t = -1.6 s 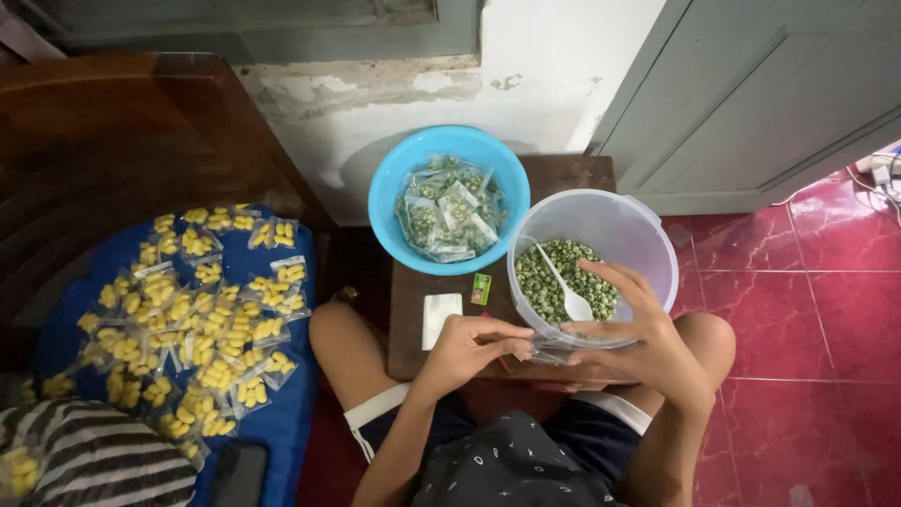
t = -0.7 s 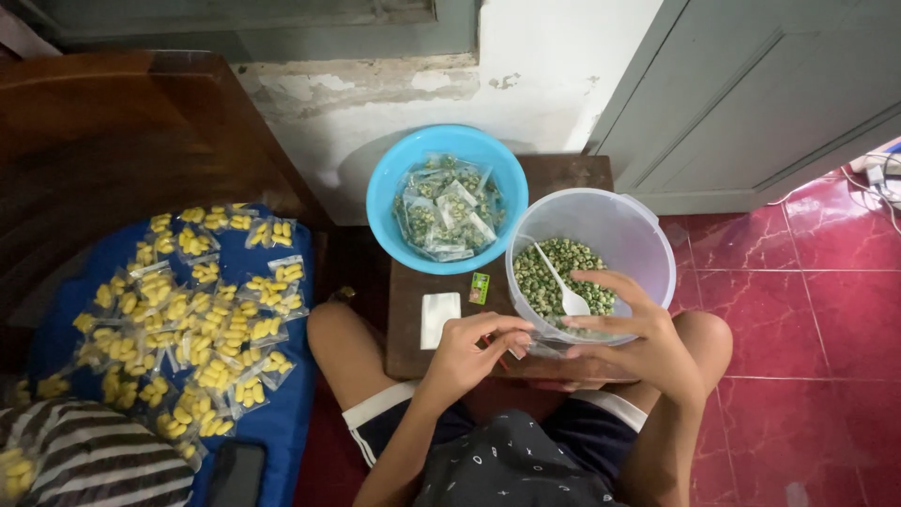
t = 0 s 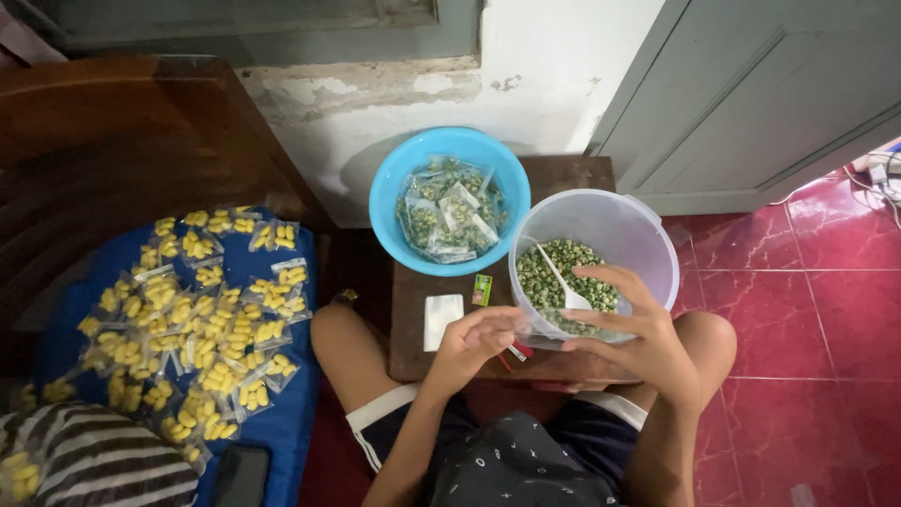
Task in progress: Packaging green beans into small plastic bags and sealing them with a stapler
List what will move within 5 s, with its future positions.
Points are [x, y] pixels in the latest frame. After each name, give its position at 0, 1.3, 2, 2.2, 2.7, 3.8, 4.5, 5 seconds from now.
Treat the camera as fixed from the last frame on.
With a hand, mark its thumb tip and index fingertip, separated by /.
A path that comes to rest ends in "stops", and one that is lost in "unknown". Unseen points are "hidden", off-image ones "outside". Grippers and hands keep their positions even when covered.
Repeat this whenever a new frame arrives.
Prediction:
small clear plastic bag: [542, 328] [503, 312] [505, 313] [499, 317] [501, 316] [493, 311] stops
white plastic spoon: [567, 290] [567, 290] [576, 296] [584, 300] [565, 287] [563, 244] [560, 249] [556, 254]
left hand: [519, 338]/[523, 308] [480, 308]/[483, 309] [476, 313]/[480, 313] [471, 319]/[475, 318] [471, 318]/[475, 318] [458, 316]/[462, 315] stops
right hand: [564, 344]/[564, 318] [562, 265]/[553, 255] [570, 271]/[572, 277] [571, 267]/[574, 275] [575, 261]/[571, 266] [588, 245]/[589, 254] [579, 246]/[589, 252] [576, 252]/[585, 258]

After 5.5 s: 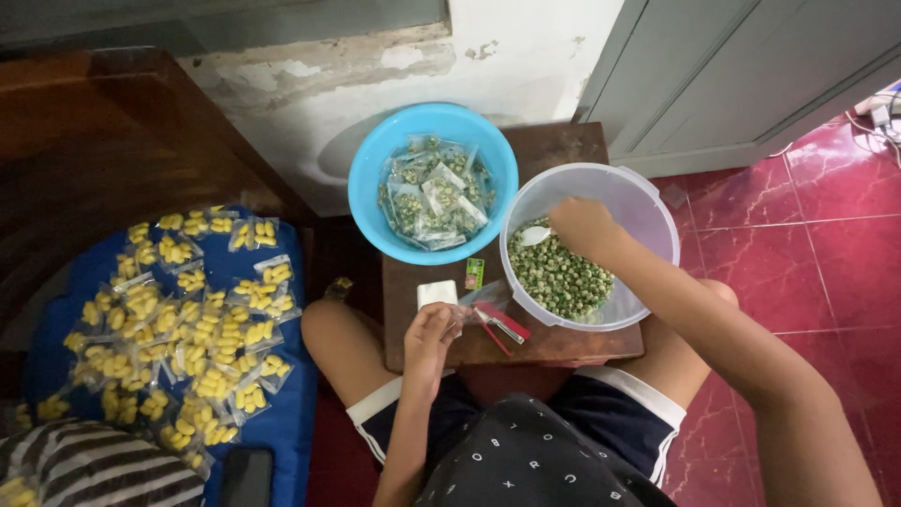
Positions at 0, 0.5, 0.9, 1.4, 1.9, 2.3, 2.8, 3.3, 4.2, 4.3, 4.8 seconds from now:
small clear plastic bag: [483, 300] [484, 301] [483, 300] [480, 298] [485, 304] [483, 299] [483, 302] [477, 297] [453, 290] [451, 290] [462, 287]
white plastic spoon: [542, 234] [536, 234] [540, 232] [541, 233] [567, 238] [579, 266] [551, 291] [516, 270] [541, 237] stops
right hand: [565, 229]/[574, 233] [561, 231]/[569, 236] [555, 226]/[562, 225] [561, 231]/[553, 232] [605, 239]/[574, 230] [630, 267]/[592, 253] [618, 277]/[565, 280] [586, 261]/[561, 260] [553, 214]/[568, 226] [552, 215]/[567, 226] [550, 225]/[568, 230]

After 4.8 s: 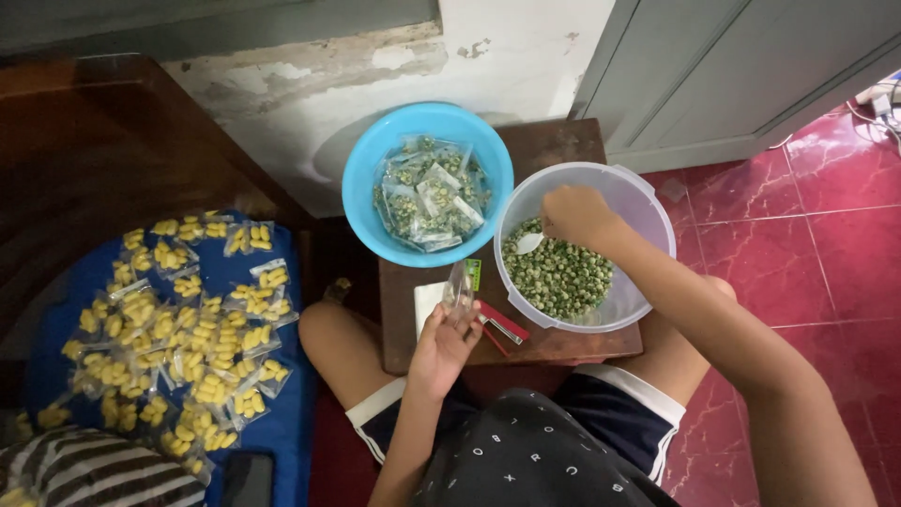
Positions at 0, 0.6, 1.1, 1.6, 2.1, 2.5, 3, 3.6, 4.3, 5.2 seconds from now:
small clear plastic bag: [458, 289] [455, 290] [446, 295] [457, 292] [462, 302] [473, 297] [483, 296] [409, 293] [438, 286] [440, 291]
white plastic spoon: [535, 241] [530, 236] [529, 246] [538, 257] [548, 248] [552, 270] [508, 285] [563, 232] [543, 230] [536, 227]
left hand: [437, 305]/[444, 315] [434, 310]/[439, 315] [424, 314]/[429, 317] [430, 313]/[435, 313] [437, 313]/[440, 321] [449, 315]/[448, 320] [466, 318]/[470, 322] [413, 311]/[422, 305] [423, 302]/[427, 307] [424, 307]/[428, 310]
right hand: [545, 224]/[564, 229] [539, 223]/[551, 227] [542, 236]/[543, 236] [554, 252]/[548, 250] [575, 251]/[562, 237] [593, 262]/[572, 254] [553, 264]/[549, 282] [591, 230]/[596, 227] [557, 214]/[572, 222] [553, 216]/[557, 215]

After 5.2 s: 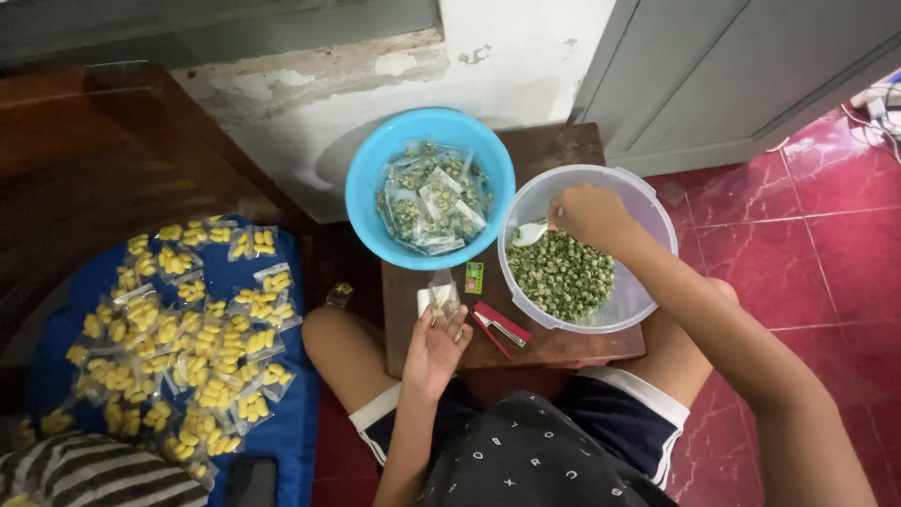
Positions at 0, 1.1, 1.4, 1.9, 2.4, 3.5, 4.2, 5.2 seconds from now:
small clear plastic bag: [443, 294] [472, 300] [479, 301] [476, 304] [439, 293] [462, 282] [536, 257] [555, 258]
white plastic spoon: [538, 231] [567, 243] [556, 271] [530, 284] [508, 261] [544, 258] [577, 337] [577, 337]
left hand: [428, 310]/[432, 314] [448, 314]/[448, 322] [451, 315]/[452, 321] [447, 321]/[451, 323] [437, 310]/[451, 308] [449, 298]/[451, 295] [507, 266]/[506, 274] [540, 252]/[536, 238]
right hand: [555, 220]/[559, 219] [595, 235]/[586, 232] [586, 264]/[573, 257] [558, 278]/[560, 272] [581, 237]/[566, 247] [546, 249]/[541, 232] [543, 283]/[546, 280] [569, 284]/[570, 252]

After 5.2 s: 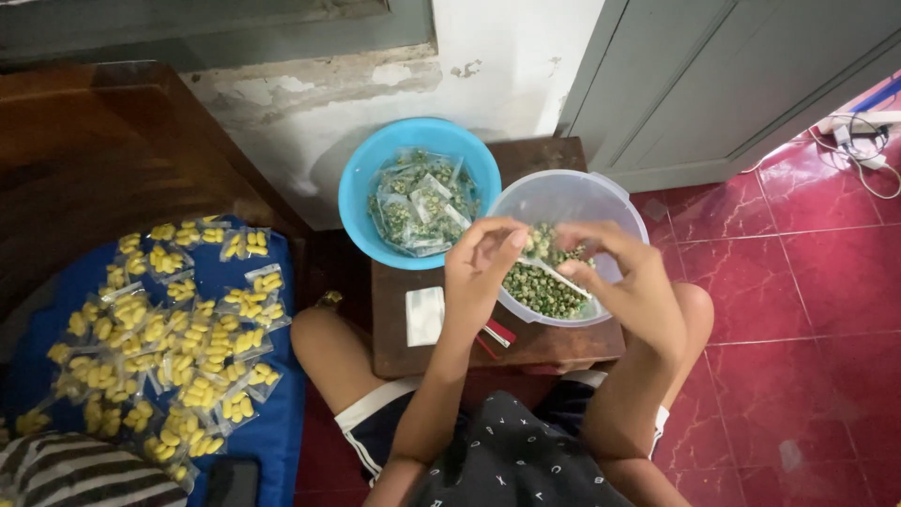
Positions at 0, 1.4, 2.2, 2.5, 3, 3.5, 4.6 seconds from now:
small clear plastic bag: [542, 244] [554, 233] [545, 264] [547, 261] [552, 269] [553, 272] [544, 264]
left hand: [528, 237]/[524, 226] [548, 255]/[541, 231] [523, 253]/[529, 246] [517, 254]/[532, 240] [533, 259]/[535, 247] [522, 260]/[535, 257] [538, 268]/[535, 234]
right hand: [555, 267]/[556, 238] [562, 239]/[585, 187] [581, 254]/[570, 250] [581, 250]/[560, 241] [570, 256]/[569, 243] [575, 259]/[564, 256] [556, 269]/[558, 250]

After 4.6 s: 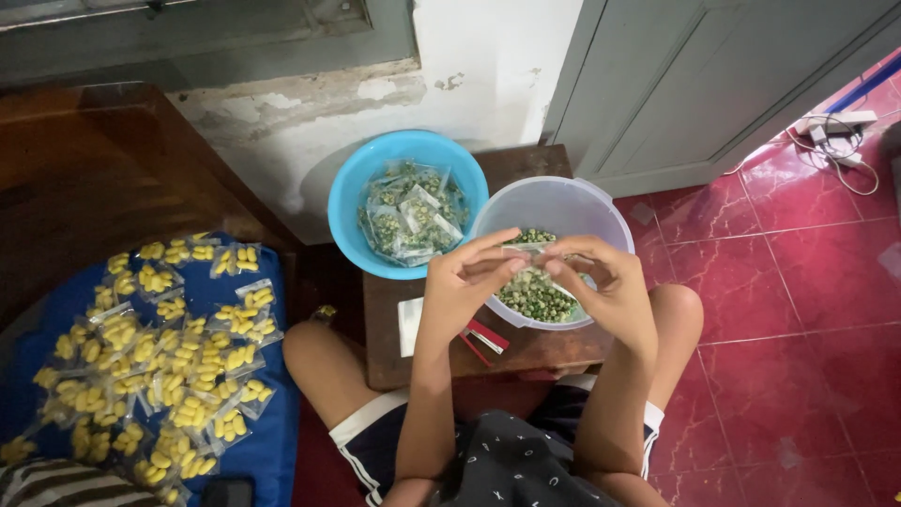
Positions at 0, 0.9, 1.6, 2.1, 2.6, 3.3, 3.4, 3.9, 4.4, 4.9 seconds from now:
small clear plastic bag: [529, 263] [524, 275] [525, 281] [516, 278] [516, 280] [493, 289] [484, 291] [421, 313] [420, 317] [385, 312]
red stapler: [484, 339] [484, 339] [484, 339] [484, 339] [484, 339] [484, 339] [484, 339] [484, 339] [470, 327] [482, 331]
left hand: [523, 268]/[519, 235] [507, 266]/[512, 250] [500, 278]/[507, 268] [497, 273]/[504, 261] [499, 284]/[503, 256] [496, 301]/[494, 271] [485, 300]/[488, 280] [408, 316]/[412, 308] [410, 318]/[414, 305] [372, 317]/[377, 308]
right hand: [542, 269]/[542, 249] [540, 270]/[544, 255] [540, 282]/[543, 273] [535, 281]/[543, 267] [534, 283]/[543, 270] [510, 290]/[518, 273] [500, 293]/[506, 277] [466, 379]/[458, 358] [475, 357]/[477, 314] [493, 363]/[472, 311]

